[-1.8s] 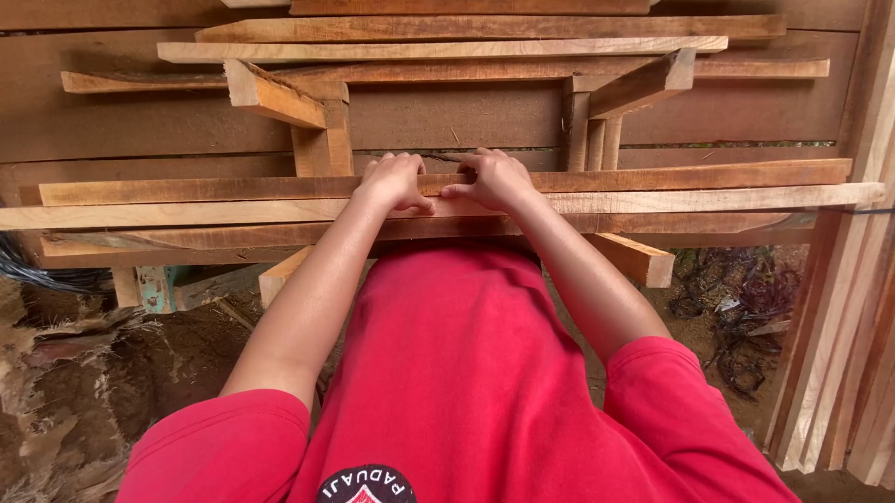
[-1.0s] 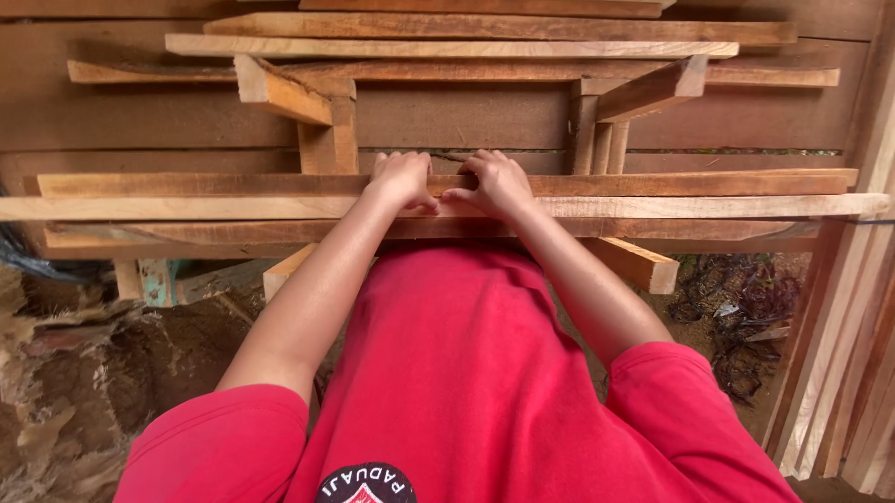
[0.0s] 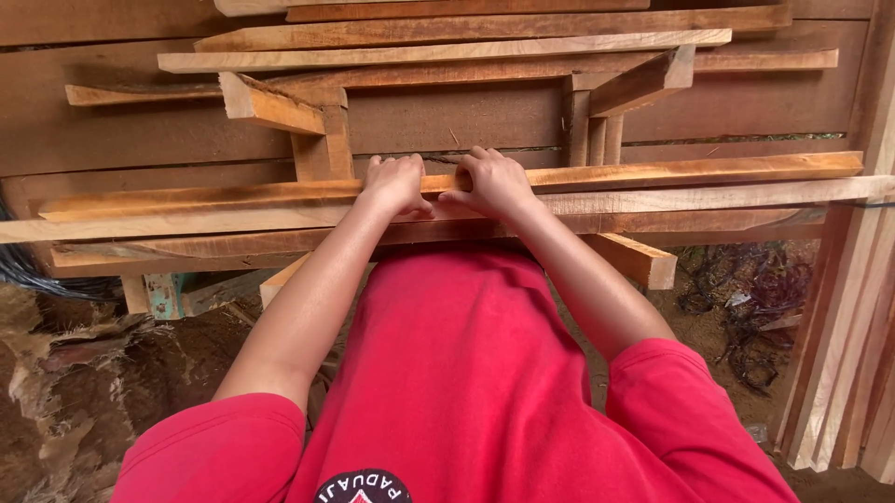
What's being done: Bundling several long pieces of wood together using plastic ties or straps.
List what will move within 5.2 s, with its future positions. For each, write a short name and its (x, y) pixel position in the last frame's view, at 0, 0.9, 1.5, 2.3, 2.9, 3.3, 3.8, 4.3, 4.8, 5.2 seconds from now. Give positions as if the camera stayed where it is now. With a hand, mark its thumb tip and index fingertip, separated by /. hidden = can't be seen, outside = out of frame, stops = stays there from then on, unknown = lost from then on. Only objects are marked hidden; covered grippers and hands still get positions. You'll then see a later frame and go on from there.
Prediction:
bundle of long wooden slats: (447, 207) (443, 206) (447, 199) (502, 219) (551, 228) (515, 221) (540, 243) (574, 250) (566, 255) (549, 251)
left hand: (432, 213)/(416, 180) (435, 224)/(417, 173) (437, 228)/(426, 161) (575, 211)/(553, 183) (601, 236)/(545, 205) (586, 223)/(535, 190) (624, 212)/(578, 186) (689, 262)/(639, 208) (687, 268)/(642, 210) (688, 266)/(654, 209)
right hand: (445, 196)/(463, 175) (447, 191)/(460, 173) (448, 183)/(463, 162) (726, 179)/(738, 140) (685, 254)/(692, 179) (722, 211)/(737, 175) (831, 237)/(824, 238) (850, 240)/(841, 237) (827, 237)/(816, 234) (801, 221)/(780, 220)

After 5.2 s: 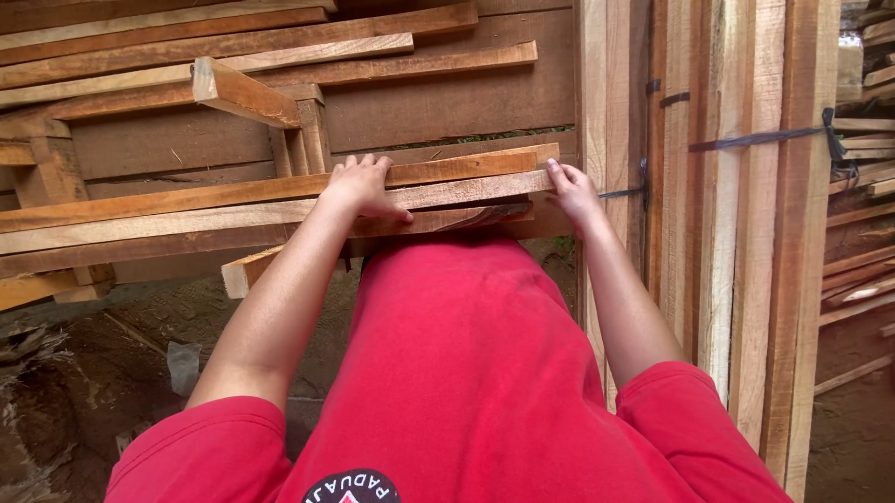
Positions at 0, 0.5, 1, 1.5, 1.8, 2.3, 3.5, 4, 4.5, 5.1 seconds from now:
left hand: (413, 218)/(389, 166) (416, 218)/(386, 167) (415, 216)/(383, 167) (414, 220)/(383, 168) (417, 218)/(386, 164) (421, 216)/(391, 160) (416, 214)/(392, 162) (421, 214)/(396, 163) (407, 186)/(396, 171) (406, 193)/(398, 178)
right hand: (550, 161)/(553, 164) (555, 153)/(536, 162) (532, 163)/(533, 168) (525, 168)/(524, 169) (542, 172)/(522, 179) (529, 213)/(536, 200) (525, 202)/(525, 205) (542, 209)/(537, 195) (556, 144)/(551, 139) (531, 157)/(525, 157)

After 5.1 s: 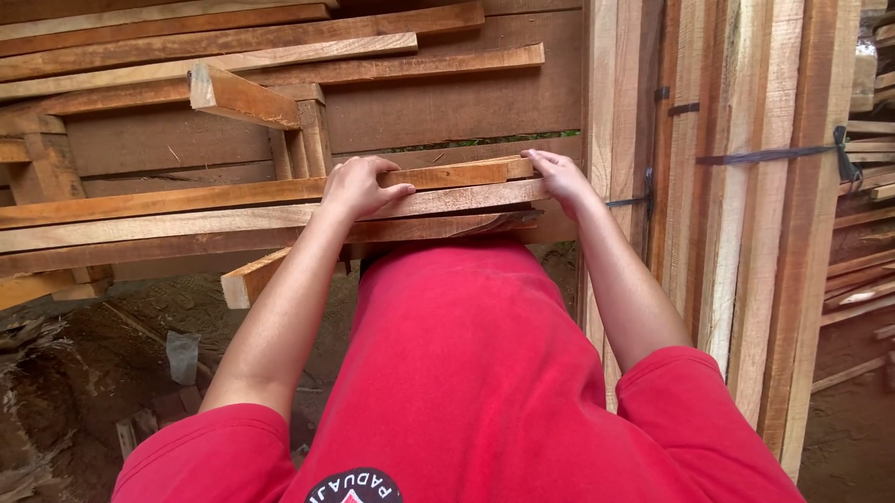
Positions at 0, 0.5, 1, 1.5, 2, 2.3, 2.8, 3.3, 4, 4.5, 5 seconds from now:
left hand: (404, 190)/(396, 174) (402, 186)/(391, 169) (405, 188)/(394, 171) (411, 186)/(401, 170) (412, 186)/(403, 168) (412, 186)/(402, 164) (422, 185)/(405, 166) (424, 187)/(409, 165) (418, 184)/(403, 165) (441, 182)/(428, 165) (390, 171)/(370, 170)
right hand: (531, 154)/(525, 153) (541, 127)/(516, 144) (519, 167)/(524, 166) (524, 154)/(521, 156) (502, 157)/(517, 161) (504, 154)/(518, 160) (515, 150)/(517, 158) (522, 153)/(524, 157) (525, 132)/(513, 144) (536, 120)/(510, 141) (525, 141)/(509, 141)

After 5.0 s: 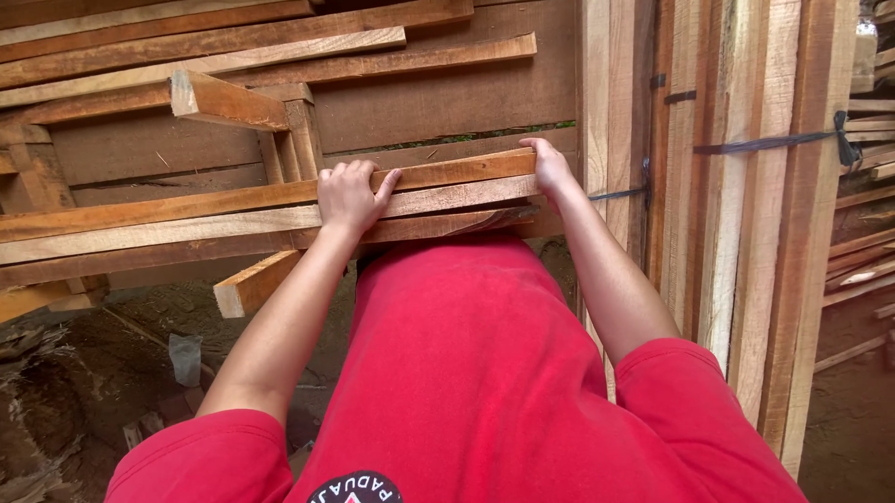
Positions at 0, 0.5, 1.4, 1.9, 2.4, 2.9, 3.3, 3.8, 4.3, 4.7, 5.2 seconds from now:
bundle of long wooden slats: (249, 224) (253, 216) (257, 216) (245, 202) (226, 206) (226, 207) (166, 198) (183, 195) (181, 192) (196, 195) (191, 190)
left hand: (397, 174)/(376, 173) (394, 184)/(381, 166) (398, 241)/(392, 163) (436, 216)/(422, 143) (254, 161)/(222, 134) (264, 196)/(232, 171) (212, 211)/(210, 192) (133, 199)/(185, 205) (159, 188)/(205, 195) (157, 191)/(219, 197) (146, 192)/(201, 195)
right hand: (535, 143)/(517, 141) (534, 123)/(539, 157) (545, 139)/(558, 132) (427, 156)/(429, 138) (406, 134)/(431, 127) (381, 140)/(384, 137) (156, 156)/(196, 133) (162, 202)/(215, 175) (194, 193)/(238, 171) (184, 180)/(238, 167) (165, 189)/(220, 173)

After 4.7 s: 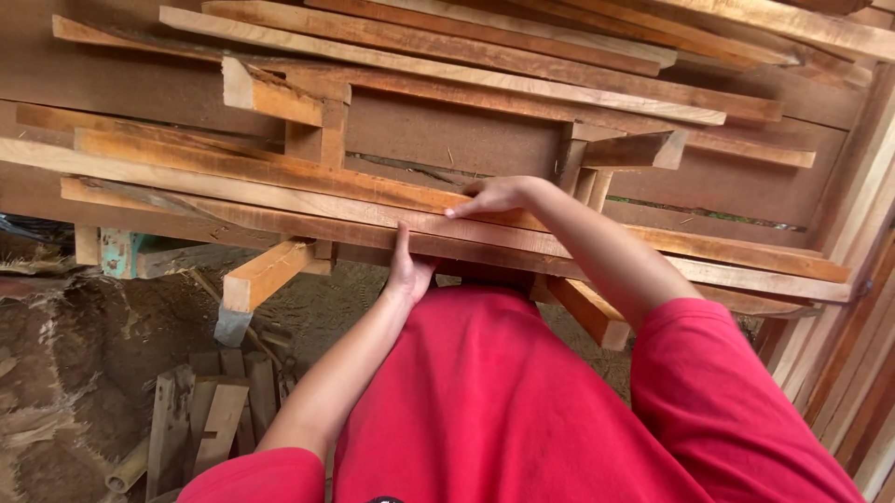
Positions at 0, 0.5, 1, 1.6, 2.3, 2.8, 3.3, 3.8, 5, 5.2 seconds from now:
bundle of long wooden slats: (427, 222) (429, 218) (426, 218) (427, 212) (444, 201) (451, 203) (448, 206) (442, 184) (447, 161) (445, 158)
left hand: (398, 211)/(415, 219) (384, 209)/(399, 214) (385, 209)/(401, 217) (446, 222)/(419, 171) (412, 238)/(428, 165) (417, 240)/(431, 165) (370, 219)/(365, 235) (344, 165)/(362, 172) (394, 188)/(421, 122) (396, 189)/(423, 121)
right hand: (449, 214)/(465, 202) (433, 220)/(457, 207) (441, 222)/(461, 201) (437, 198)/(460, 194) (448, 198)/(480, 191) (453, 200)/(479, 179) (553, 235)/(524, 237) (553, 206)/(527, 208) (470, 215)/(471, 126) (471, 213)/(471, 124)

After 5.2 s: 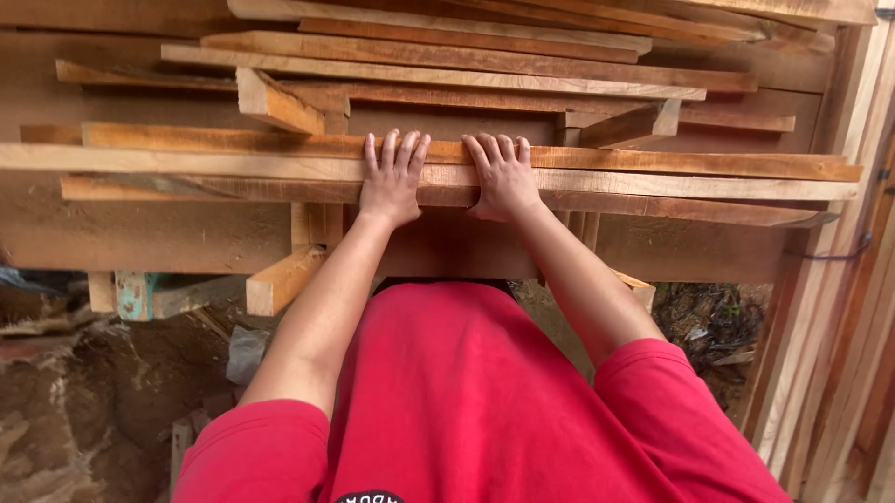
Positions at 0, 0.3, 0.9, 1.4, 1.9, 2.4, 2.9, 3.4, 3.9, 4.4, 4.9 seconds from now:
bundle of long wooden slats: (441, 175) (428, 169) (368, 144) stops
black plastic tie strap: hidden hidden hidden hidden hidden outside outside (79, 168) (240, 122) (254, 157) (254, 187)
left hand: (401, 203)/(423, 137) (453, 195)/(421, 136) (187, 208)/(175, 182) (10, 255)/(10, 243) outside outside outside (64, 202)/(72, 200) (147, 204)/(161, 205) (240, 198)/(256, 182) (258, 191)/(257, 183)
right hand: (474, 217)/(468, 135) (449, 210)/(459, 132) (187, 210)/(166, 194) outside outside outside outside outside/(2, 118) (172, 96)/(175, 96) (135, 87)/(203, 99) (191, 79)/(213, 84)

